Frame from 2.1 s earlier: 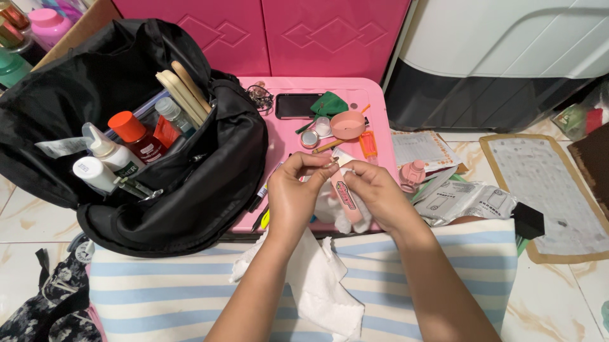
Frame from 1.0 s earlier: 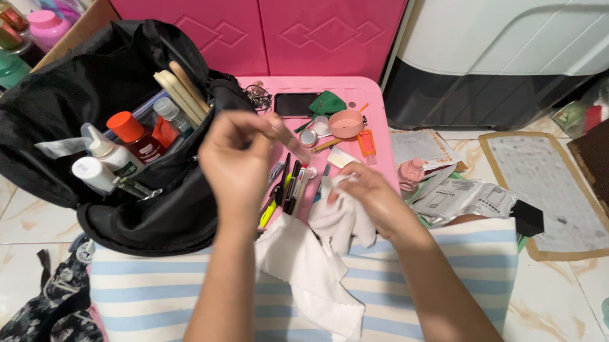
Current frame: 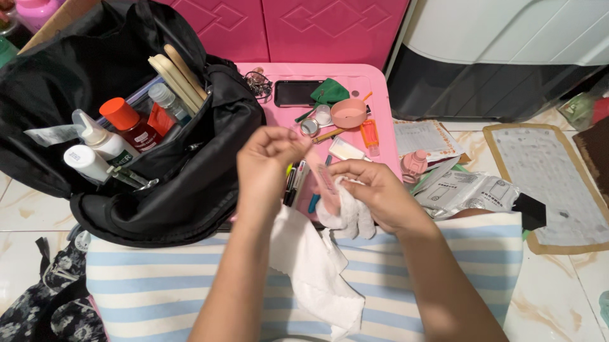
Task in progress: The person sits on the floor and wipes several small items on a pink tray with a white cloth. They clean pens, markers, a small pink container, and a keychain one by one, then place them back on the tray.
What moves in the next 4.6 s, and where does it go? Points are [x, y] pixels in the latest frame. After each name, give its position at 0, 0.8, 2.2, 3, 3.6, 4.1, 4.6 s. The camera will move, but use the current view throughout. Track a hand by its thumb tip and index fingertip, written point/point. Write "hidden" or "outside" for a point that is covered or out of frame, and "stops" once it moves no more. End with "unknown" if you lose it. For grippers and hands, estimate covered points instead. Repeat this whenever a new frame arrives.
pink strap keychain with metal ring: [322, 177] [325, 186] [326, 178] [333, 178] [332, 191] stops
small white wiping cloth: [348, 211] [343, 210] [337, 206] [340, 203] [349, 210] [348, 215] [344, 213]
left hand: [306, 143]/[297, 136] [320, 154]/[312, 151] [324, 143]/[319, 155] [330, 152]/[327, 167] [329, 153]/[329, 161] [336, 158]/[333, 162] [333, 156]/[330, 161]
right hand: [338, 185]/[323, 170] [342, 183]/[325, 180] [333, 183]/[323, 176] [345, 176]/[324, 167] [360, 182]/[336, 185] [361, 179]/[338, 182] [345, 187]/[333, 178]

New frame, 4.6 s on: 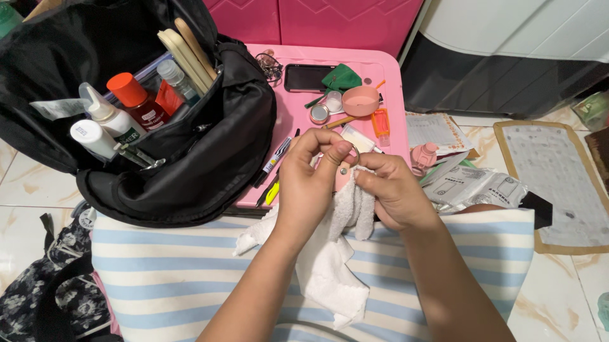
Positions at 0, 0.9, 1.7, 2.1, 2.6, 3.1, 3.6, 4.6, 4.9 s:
pink strap keychain with metal ring: [342, 181] hidden [335, 177] [327, 172] [328, 170] [338, 160] [331, 169] [349, 147] [360, 153]
small white wiping cloth: [354, 204] [358, 191] [348, 203] [343, 203] [344, 211] [350, 201] [356, 199] [357, 188] [367, 183]
left hand: [348, 144]/[344, 149] [354, 142]/[342, 147] [338, 129]/[335, 141] [328, 127]/[322, 138] [317, 114]/[314, 123] [332, 124]/[325, 129] [316, 133]/[317, 142] [352, 165]/[347, 153] [356, 169]/[353, 161]
right hand: [357, 177]/[345, 167] [374, 163]/[348, 147] [343, 180]/[330, 165] [335, 175]/[322, 169] [340, 186]/[320, 172] [346, 163]/[338, 168] [367, 163]/[359, 150] [362, 154]/[355, 145] [369, 143]/[360, 144]

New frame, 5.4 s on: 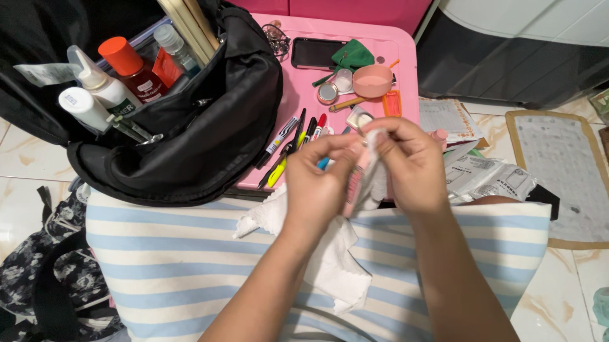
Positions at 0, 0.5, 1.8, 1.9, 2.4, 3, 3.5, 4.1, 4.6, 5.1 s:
pink strap keychain with metal ring: [357, 179] [364, 175] [348, 163] [352, 165] [407, 133] [370, 163] [365, 161] [364, 163] stops
small white wiping cloth: [375, 173] [399, 150] [366, 166] [369, 166] [414, 152] [387, 172] [373, 179] [366, 184] [372, 184] [372, 187]
left hand: [356, 147]/[358, 139] [362, 147]/[366, 140] [339, 131]/[346, 130] [345, 133]/[348, 136] [394, 162]/[379, 152] [356, 187]/[348, 187] [353, 186]/[346, 183] [353, 182]/[345, 186] stops
right hand: [378, 136]/[369, 130] [432, 110]/[424, 100] [363, 145]/[366, 125] [364, 144]/[367, 125] [436, 111]/[447, 101] [374, 191]/[360, 175] [374, 188]/[359, 168] [367, 192]/[354, 170] [378, 187]/[363, 164] [377, 188]/[362, 168]

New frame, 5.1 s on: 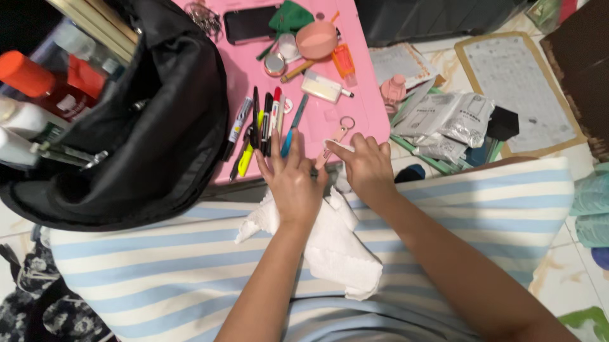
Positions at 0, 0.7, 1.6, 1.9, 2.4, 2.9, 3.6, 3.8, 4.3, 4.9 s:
pink strap keychain with metal ring: [333, 143] [332, 148] [334, 146] [334, 144] [337, 164] [340, 154] [330, 156] [332, 157] [332, 167] hidden
small white wiping cloth: [344, 161] [344, 168] [334, 178] [339, 174] [355, 176] [359, 170] [340, 170] [336, 164] [335, 171] [344, 167]
left hand: [321, 164]/[312, 169] [320, 163]/[311, 168] [322, 166]/[313, 168] [321, 165]/[312, 167] [338, 174]/[330, 162] [327, 161]/[322, 164] [327, 159]/[321, 163] [329, 161]/[323, 161] [330, 166]/[325, 167] [330, 166]/[325, 168]
right hand: [349, 161]/[329, 145] [351, 166]/[336, 145] [341, 170]/[321, 160] [350, 164]/[332, 155] [342, 168]/[335, 153] [354, 151]/[348, 139] [333, 152]/[332, 146] [336, 150]/[333, 145] [336, 159]/[331, 153] [334, 154]/[335, 147]

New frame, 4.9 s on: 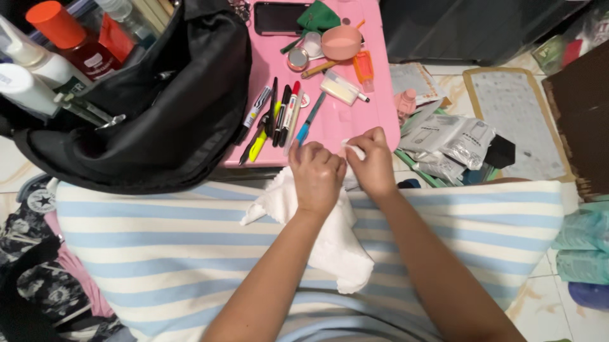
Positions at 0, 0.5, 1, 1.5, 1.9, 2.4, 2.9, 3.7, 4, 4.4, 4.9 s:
pink strap keychain with metal ring: hidden hidden hidden [348, 147] [365, 144] [367, 131] [361, 123] [336, 128] [344, 130] [344, 142] [351, 138]
small white wiping cloth: [353, 163] [347, 165] [347, 171] [359, 176] [363, 183] [369, 184] [374, 155] [352, 166] [354, 164] [356, 159] [365, 150]
left hand: [341, 160]/[337, 161] [341, 160]/[336, 160] [342, 161]/[337, 158] [341, 155]/[335, 152] [352, 147]/[339, 148] [368, 157]/[356, 131] [368, 156]/[362, 132] [355, 151]/[351, 130] [354, 153]/[351, 134] [356, 159]/[352, 143] [356, 159]/[353, 140]
right hand: [345, 150]/[348, 143] [345, 152]/[346, 145] [343, 155]/[343, 150] [363, 157]/[361, 149] [377, 161]/[383, 151] [379, 171]/[380, 166] [379, 149]/[380, 138] [357, 138]/[356, 130] [357, 138]/[359, 132] [359, 134]/[366, 128] [375, 119]/[380, 113]

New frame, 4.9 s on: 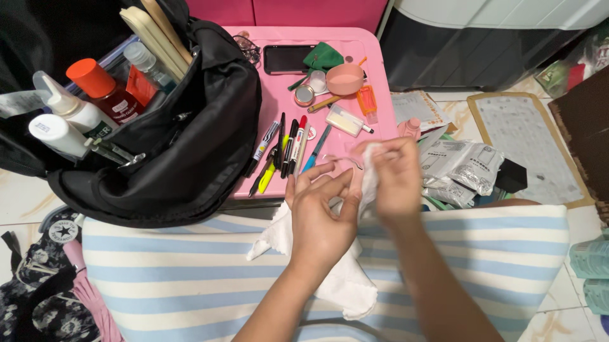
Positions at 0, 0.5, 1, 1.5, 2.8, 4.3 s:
pink strap keychain with metal ring: [354, 171] [355, 173] [341, 175] [357, 184] [348, 194] [337, 171]
small white wiping cloth: [369, 181] [369, 183] [354, 188] [380, 189] [358, 213] [360, 201]
left hand: [360, 190]/[356, 172] [364, 194]/[364, 170] [353, 189]/[353, 171] [359, 198]/[355, 181] [335, 187]/[343, 167] [332, 170]/[333, 163]
right hand: [376, 153]/[380, 146] [365, 162]/[368, 158] [357, 175]/[364, 171] [397, 155]/[402, 153] [362, 187]/[363, 179] [376, 174]/[376, 170]

